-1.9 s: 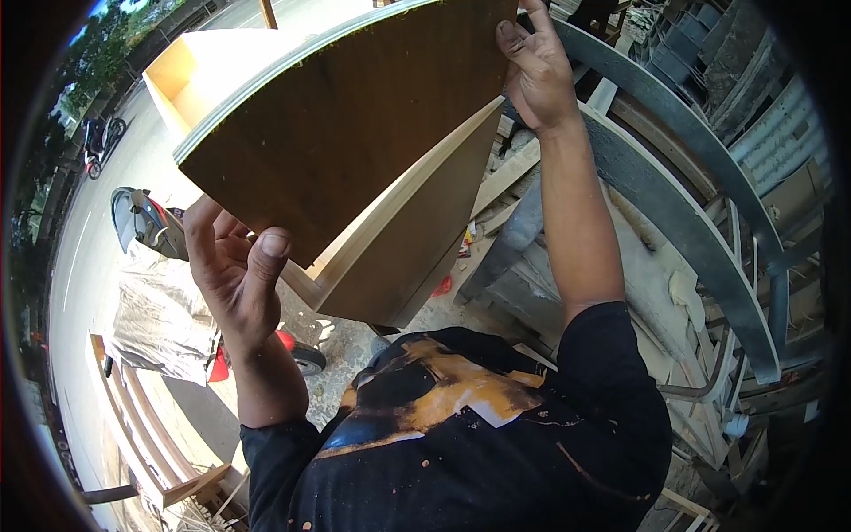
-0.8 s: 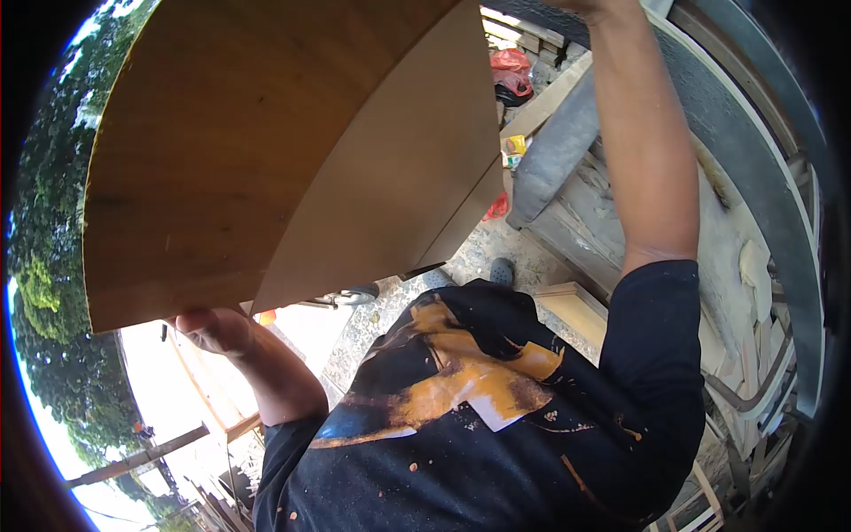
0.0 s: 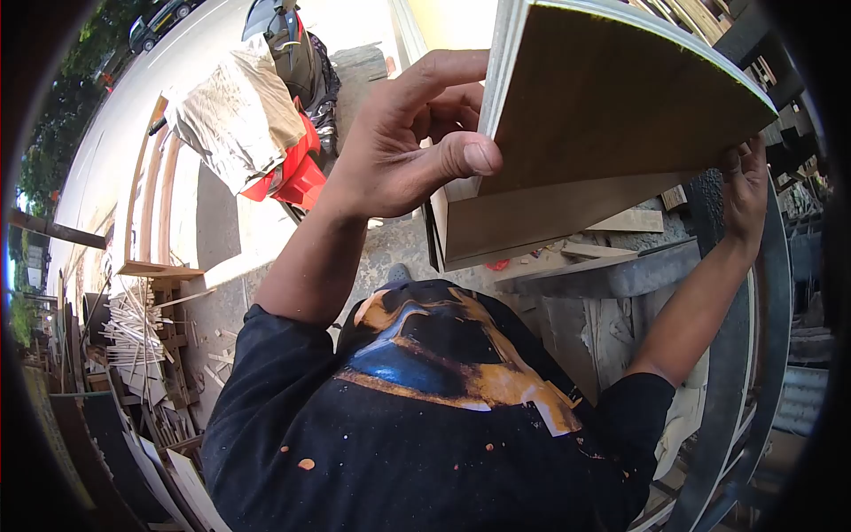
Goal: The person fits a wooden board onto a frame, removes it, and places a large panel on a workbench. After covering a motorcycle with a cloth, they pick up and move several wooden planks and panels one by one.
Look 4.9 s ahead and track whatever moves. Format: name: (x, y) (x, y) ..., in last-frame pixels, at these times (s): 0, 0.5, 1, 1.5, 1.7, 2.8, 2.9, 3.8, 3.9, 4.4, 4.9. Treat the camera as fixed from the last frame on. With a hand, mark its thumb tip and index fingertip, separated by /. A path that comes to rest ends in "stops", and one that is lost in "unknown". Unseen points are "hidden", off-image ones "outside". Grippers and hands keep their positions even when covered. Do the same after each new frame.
small yellowish-brown plywood board: (618, 100) (619, 106) (621, 108) (607, 106) (596, 109) (615, 80) (599, 73) (602, 72) (596, 70) (619, 74) (636, 72)
left hand: (497, 166)/(500, 62) (494, 168)/(509, 70) (493, 173)/(501, 57) (553, 151)/(555, 84) (550, 154)/(544, 113) (338, 148)/(332, 102) (316, 153)/(298, 111) (347, 160)/(312, 124) (335, 159)/(296, 125) (387, 140)/(348, 104) (409, 87)/(382, 24)
right hand: (731, 147)/(734, 111) (732, 148)/(735, 114) (731, 151)/(735, 115) (727, 152)/(732, 113) (721, 161)/(727, 113) (722, 170)/(714, 160) (722, 172)/(715, 163) (713, 172)/(710, 162) (712, 171)/(711, 163) (717, 173)/(710, 161) (713, 129)/(713, 108)

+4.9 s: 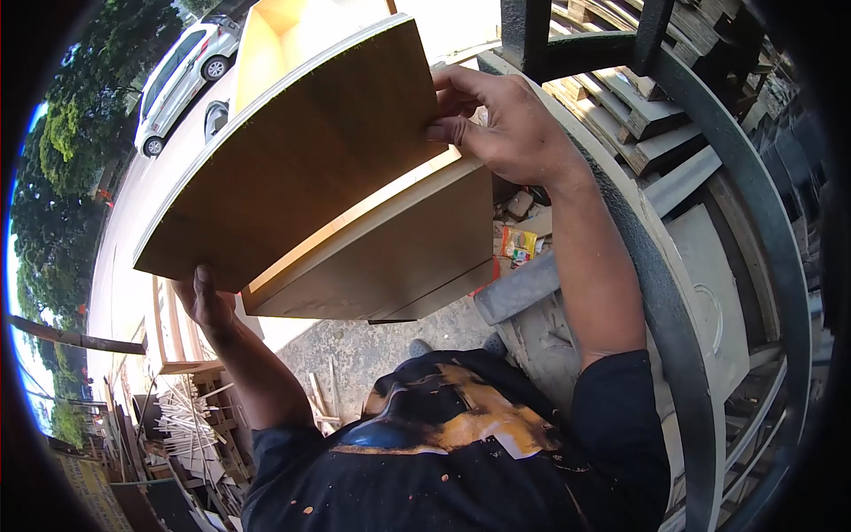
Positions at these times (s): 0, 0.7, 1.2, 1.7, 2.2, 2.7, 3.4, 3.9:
small yellowish-brown plywood board: (306, 160) (286, 194) (280, 191) (314, 172) (281, 194) (296, 182) (281, 184) (292, 179)
left hand: (195, 275)/(183, 236) (224, 265)/(217, 234) (212, 265)/(209, 229) unknown
right hand: (444, 122)/(425, 100) (439, 129)/(431, 98) (432, 139)/(430, 101) (438, 132)/(430, 95) (443, 130)/(434, 92) (412, 124)/(411, 83) (398, 113)/(402, 61) (399, 114)/(400, 71)

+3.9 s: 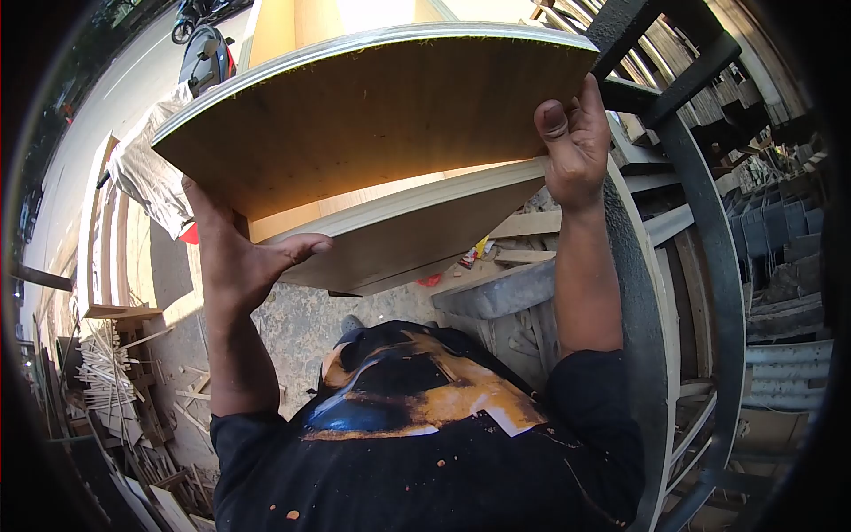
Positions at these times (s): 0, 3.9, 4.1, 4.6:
small yellowish-brown plywood board: (386, 117) (325, 161) (346, 146) (361, 160)
left hand: (331, 242)/(218, 143) (297, 256)/(215, 185) (290, 261)/(219, 182) (283, 282)/(205, 175)
right hand: (548, 108)/(541, 64) outside unknown

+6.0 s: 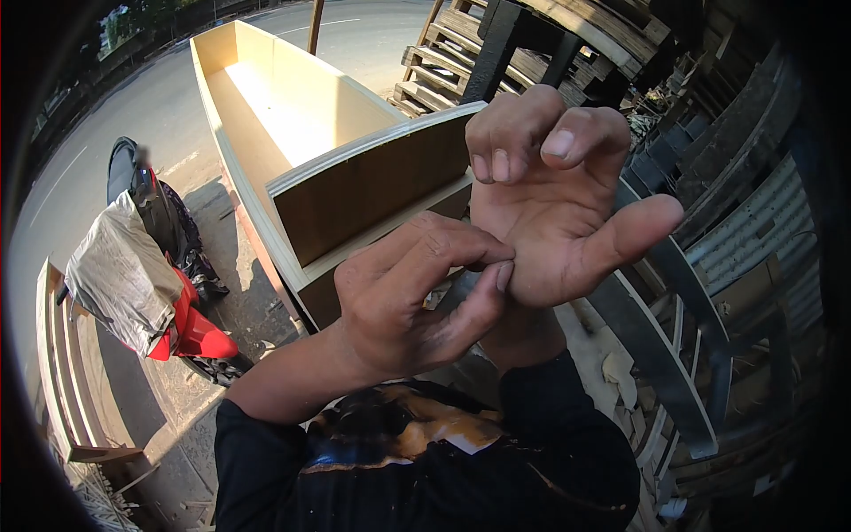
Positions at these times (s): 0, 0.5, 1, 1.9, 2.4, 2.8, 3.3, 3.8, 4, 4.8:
small yellowish-brown plywood board: (375, 186) (375, 186) (375, 186) (375, 180) (377, 174) (390, 178) (425, 110) (635, 104) (655, 134) (590, 162)
left hand: (497, 268)/(495, 249) (484, 264)/(477, 246) (503, 279)/(485, 254) (302, 241)/(263, 194) (314, 219)/(301, 190) (312, 221)/(297, 189) (212, 151)/(221, 107) (215, 145)/(240, 137) (248, 186)/(258, 188) (453, 153)/(463, 152)
right hand: (684, 239)/(557, 154) (672, 238)/(548, 148) (667, 218)/(557, 153) (516, 120)/(507, 107) (479, 123)/(461, 119) (487, 122)/(471, 117) (594, 114)/(559, 67) (681, 165)/(670, 143) (673, 211)/(668, 197) (631, 212)/(629, 209)

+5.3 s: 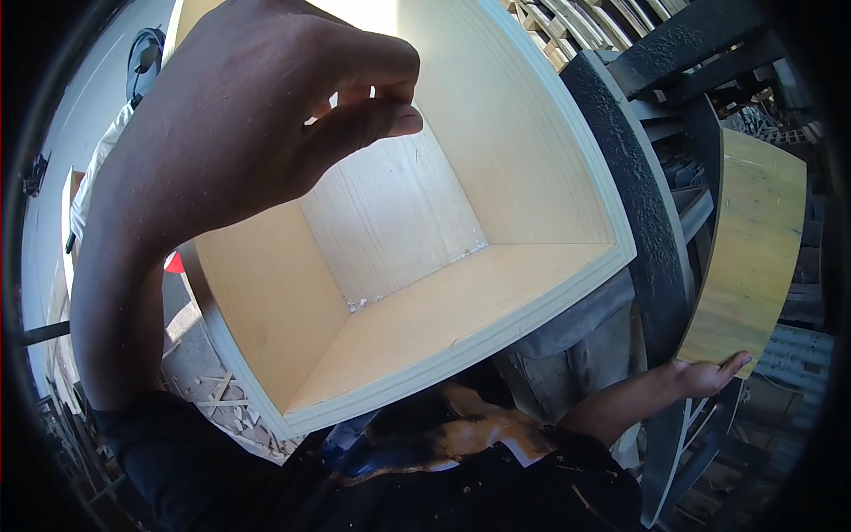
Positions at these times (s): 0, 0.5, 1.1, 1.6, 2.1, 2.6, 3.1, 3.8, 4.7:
small yellowish-brown plywood board: (751, 253) (723, 324) (701, 241) (663, 331) (440, 387) (361, 487) (376, 471) (603, 445) (603, 445)
left hand: (394, 116)/(371, 108) (235, 367)/(236, 323) (263, 444)/(273, 427) (217, 478)/(217, 438) outside outside outside outside outside
right hand: (749, 362)/(748, 338) (743, 346)/(749, 331) (732, 341)/(734, 340) (609, 497)/(627, 471) (402, 530)/(409, 523) outside (379, 518)/(375, 518) outside outside

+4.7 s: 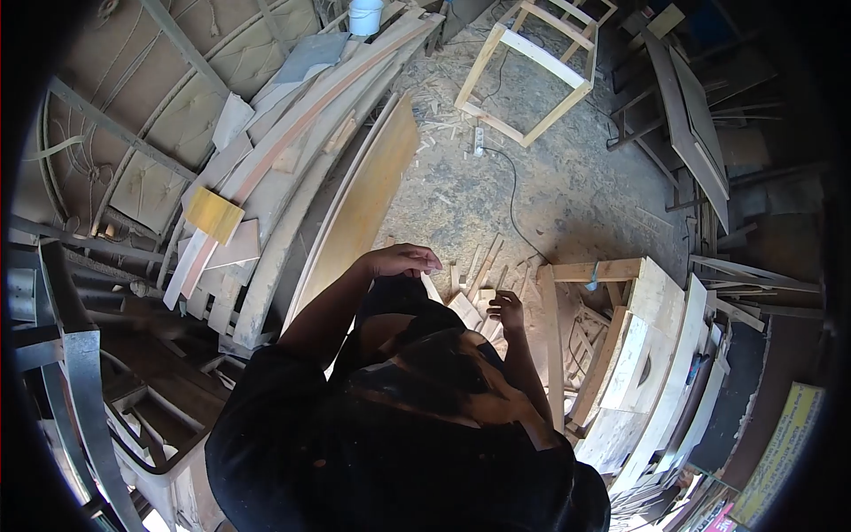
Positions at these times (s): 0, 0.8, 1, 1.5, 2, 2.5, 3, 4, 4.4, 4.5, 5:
long plywood panel with one yellowish and one reddish-brown face: (362, 210) (362, 210) (362, 210) (358, 195) (360, 214) (383, 218) (422, 142) (559, 206) (585, 261) (593, 272) (591, 320)
left hand: (431, 264)/(438, 268) (407, 88)/(411, 98) (376, 122)/(385, 131) (476, 138)/(479, 137) (471, 160)/(474, 160) (446, 159)/(449, 161) (473, 81)/(457, 99) (610, 178)/(617, 194) (652, 233)/(656, 248) (656, 239)/(660, 253) (667, 239)/(672, 251)
right hand: (496, 296)/(495, 292) (429, 55)/(426, 56) (421, 87)/(419, 89) (405, 94)/(398, 94) (409, 111)/(397, 110) (440, 109)/(430, 115) (443, 67)/(433, 70) (598, 118)/(607, 133) (545, 208)/(548, 226) (550, 255)/(551, 271) (536, 381)/(533, 402)

